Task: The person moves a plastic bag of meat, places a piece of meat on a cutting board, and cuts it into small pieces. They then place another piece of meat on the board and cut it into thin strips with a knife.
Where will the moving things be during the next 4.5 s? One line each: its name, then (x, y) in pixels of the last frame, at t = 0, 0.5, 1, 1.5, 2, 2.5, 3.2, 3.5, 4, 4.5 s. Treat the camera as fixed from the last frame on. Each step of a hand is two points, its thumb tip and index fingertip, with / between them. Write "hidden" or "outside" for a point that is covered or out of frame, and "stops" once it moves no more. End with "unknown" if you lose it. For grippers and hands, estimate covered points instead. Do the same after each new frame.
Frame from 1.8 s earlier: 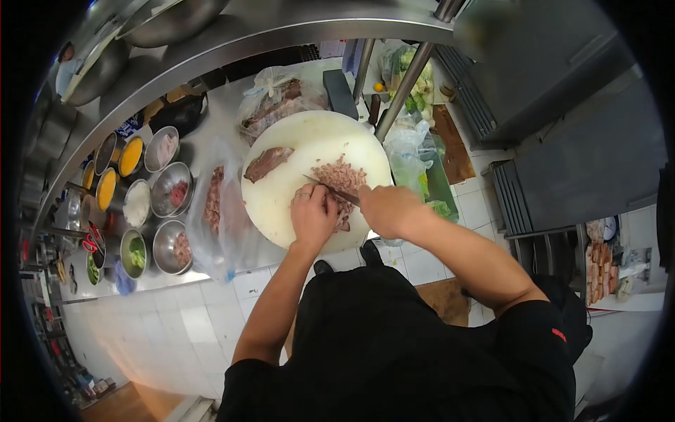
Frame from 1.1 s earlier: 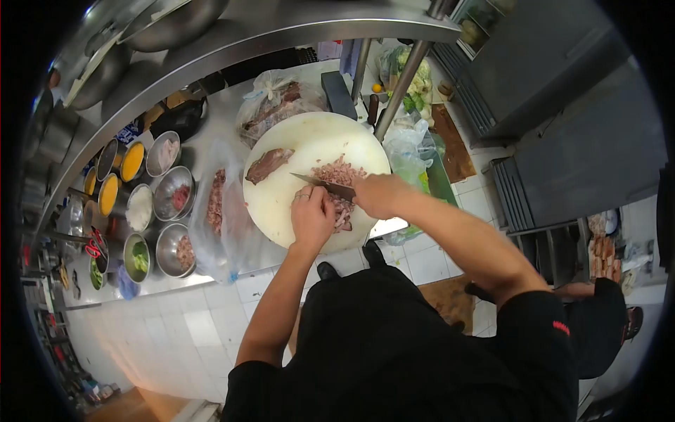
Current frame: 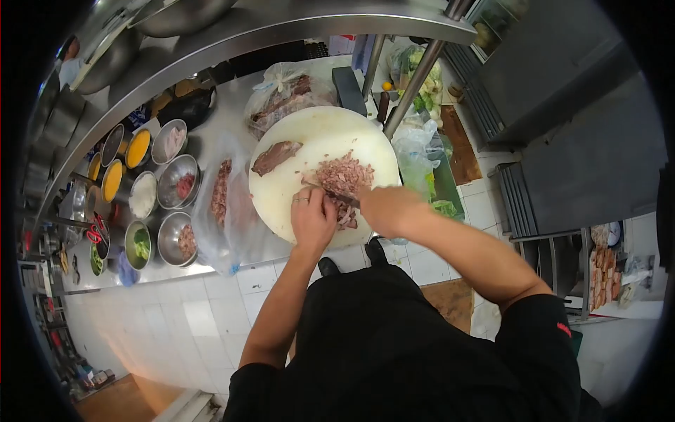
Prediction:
kitchen knife: (342, 197) (334, 190) (364, 169) (349, 180) (342, 185) (329, 198) (322, 201) (322, 204) (324, 205) (317, 212)
pile of diced meat: (344, 181) (340, 179) (338, 195) (346, 184) (346, 184) (339, 183) stops
left hand: (325, 197)/(323, 192) (324, 200)/(320, 192) (313, 172)/(297, 156) (342, 206)/(307, 187) (331, 203)/(322, 196) (322, 206)/(317, 201) (318, 209)/(316, 208) (319, 215)/(316, 212) (316, 215)/(313, 213) (319, 222)/(312, 219)
right hand: (372, 210)/(373, 209) (368, 199)/(368, 194) (392, 185)/(397, 181) (378, 189)/(380, 176) (374, 193)/(377, 180) (365, 198)/(360, 190) (357, 196)/(351, 190) (354, 202)/(349, 194) (355, 197)/(351, 189) (343, 206)/(338, 195)

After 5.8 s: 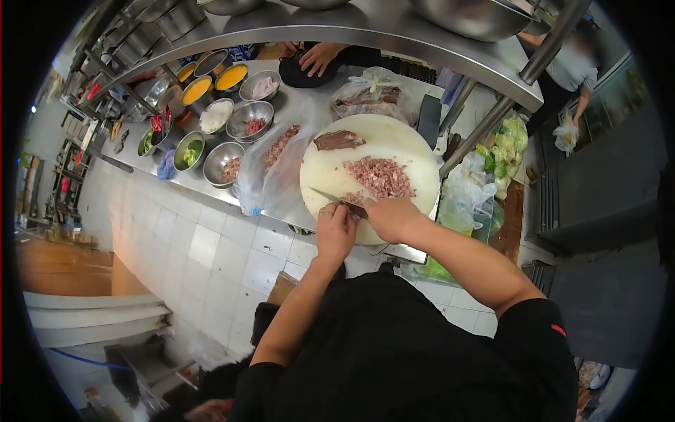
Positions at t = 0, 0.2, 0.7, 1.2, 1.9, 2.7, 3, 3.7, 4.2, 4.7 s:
kitchen knife: (350, 206) (348, 201) (350, 205) (370, 189) (344, 209) (400, 166) (408, 157) (391, 165) (399, 178) (402, 195)
pile of diced meat: (379, 178) (379, 178) (379, 178) (375, 181) (377, 183) (377, 183) (382, 183) (382, 195) (383, 192) (379, 188)
left hand: (350, 213)/(347, 208) (348, 215)/(347, 209) (347, 223)/(346, 216) (356, 213)/(352, 206) (351, 223)/(348, 217) (376, 219)/(339, 174) (383, 206)/(348, 155) (384, 221)/(362, 176) (393, 225)/(360, 169) (406, 211)/(394, 178)
right hand: (377, 216)/(373, 207) (373, 210)/(372, 199) (368, 212)/(369, 202) (395, 200)/(395, 191) (371, 213)/(368, 206) (417, 173)/(421, 167) (424, 173)/(428, 168) (405, 174)/(409, 167) (416, 202)/(423, 193) (408, 227)/(408, 228)

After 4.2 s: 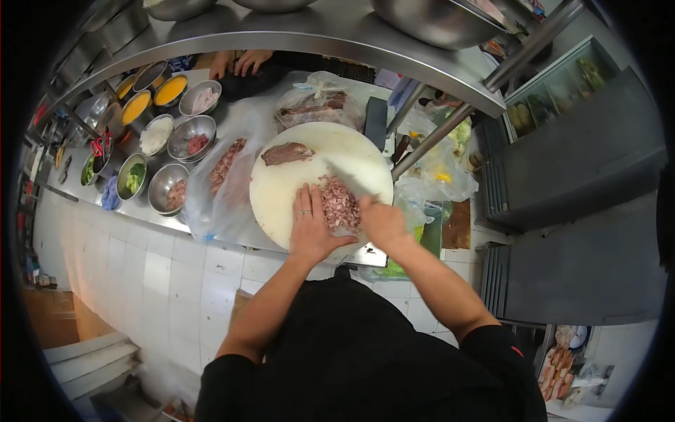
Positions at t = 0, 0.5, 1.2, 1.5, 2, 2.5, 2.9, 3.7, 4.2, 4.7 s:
kitchen knife: (353, 187) (358, 204) (223, 173) (235, 178) (368, 175) (406, 207) (324, 229) (364, 219) (360, 209) (356, 211)
pile of diced meat: (340, 205) (335, 200) (219, 155) (227, 167) stops
slab of dark meat: (287, 154) (287, 154) (287, 154) (287, 154) (287, 154) (287, 154) (287, 154) (294, 161) (329, 212) (332, 214)
left hand: (353, 236)/(314, 184) (365, 221)/(350, 190) (230, 157)/(230, 147) (225, 152)/(222, 153) (290, 184)/(285, 169) (347, 217)/(335, 194) (315, 215)/(300, 194) (302, 173)/(300, 149) (331, 215)/(332, 205) (330, 212)/(333, 203)
right hand: (373, 209)/(379, 200) (368, 236)/(368, 236) (216, 184)/(216, 188) (247, 193)/(246, 193) (390, 205)/(387, 185) (422, 220)/(416, 216) (331, 242)/(334, 243) (386, 248)/(379, 231) (387, 229)/(389, 215) (390, 230)/(392, 221)

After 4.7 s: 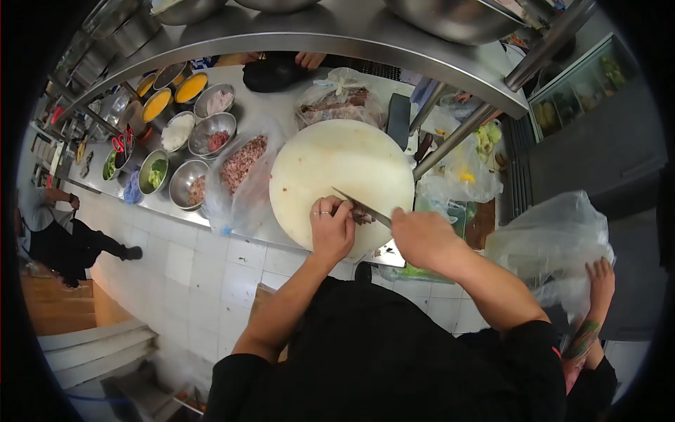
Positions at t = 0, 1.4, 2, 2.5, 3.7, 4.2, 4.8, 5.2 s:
kitchen knife: (372, 212) (365, 201) (365, 212) (365, 216) (350, 201) (338, 201) (349, 212) (338, 199)
left hand: (347, 211)/(350, 203) (346, 212)/(348, 204) (344, 210)/(344, 203) (341, 210)/(341, 203) (336, 211)/(336, 205) (335, 211)/(337, 205) (332, 210)/(333, 205) (328, 212)/(328, 206)
right hand: (406, 233)/(408, 223) (386, 214)/(397, 205) (384, 226)/(384, 205) (397, 236)/(402, 223) (373, 216)/(380, 199) (362, 220)/(369, 208) (374, 225)/(383, 212) (356, 208)/(365, 200)

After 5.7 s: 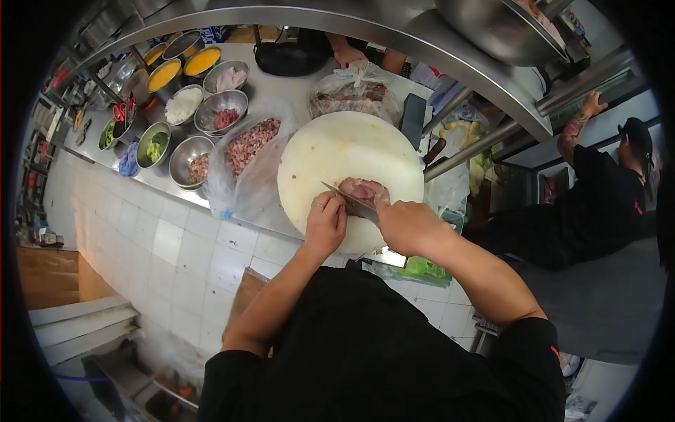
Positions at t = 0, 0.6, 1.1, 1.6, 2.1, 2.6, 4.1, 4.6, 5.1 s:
kitchen knife: (359, 207) (352, 189) (368, 210) (360, 201) (368, 208) (352, 201) (399, 209) (409, 201) (398, 209)
slab of dark meat: (359, 196) (358, 202) (364, 197) (363, 194) (366, 195) (364, 193) (375, 204) (371, 211) (367, 205)
left hand: (341, 203)/(343, 199) (344, 207)/(343, 195) (347, 207)/(346, 200) (348, 206)/(347, 200) (349, 206)/(348, 201) (346, 206)/(344, 199) (379, 212)/(379, 180) (376, 227)/(378, 189) (374, 220)/(361, 179)
right hand: (393, 225)/(392, 213) (372, 204)/(377, 198) (401, 229)/(399, 220) (392, 222)/(389, 218) (389, 225)/(398, 216) (380, 221)/(380, 211) (413, 248)/(414, 234) (428, 229)/(429, 218) (422, 236)/(422, 220)

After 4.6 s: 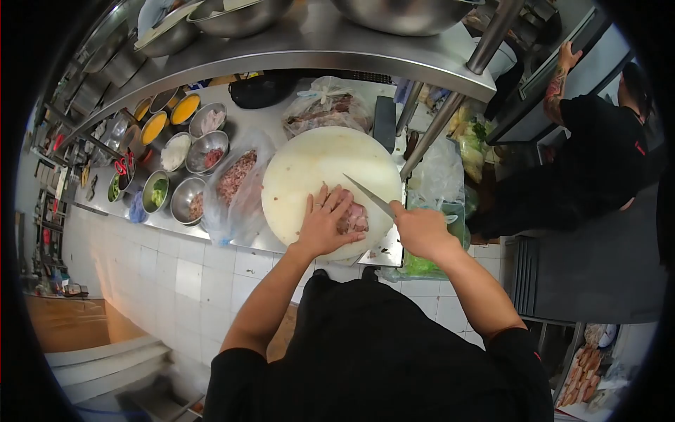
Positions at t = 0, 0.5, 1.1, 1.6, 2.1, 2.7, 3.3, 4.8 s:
kitchen knife: (377, 199) (368, 209) (348, 200) (349, 198) (346, 201) (346, 202) (346, 194) (339, 202)
left hand: (356, 231)/(350, 194) (355, 224)/(333, 189) (340, 208)/(339, 203) (340, 207)/(338, 202) (340, 207)/(338, 203) (338, 206)/(337, 203) (328, 210)/(326, 203) (330, 209)/(329, 206)
right hand: (401, 223)/(401, 212) (398, 230)/(395, 215) (384, 219)/(384, 210) (371, 205)/(377, 196) (380, 210)/(381, 201) (380, 213)/(383, 206) (372, 202)/(378, 191) (370, 205)/(367, 197)

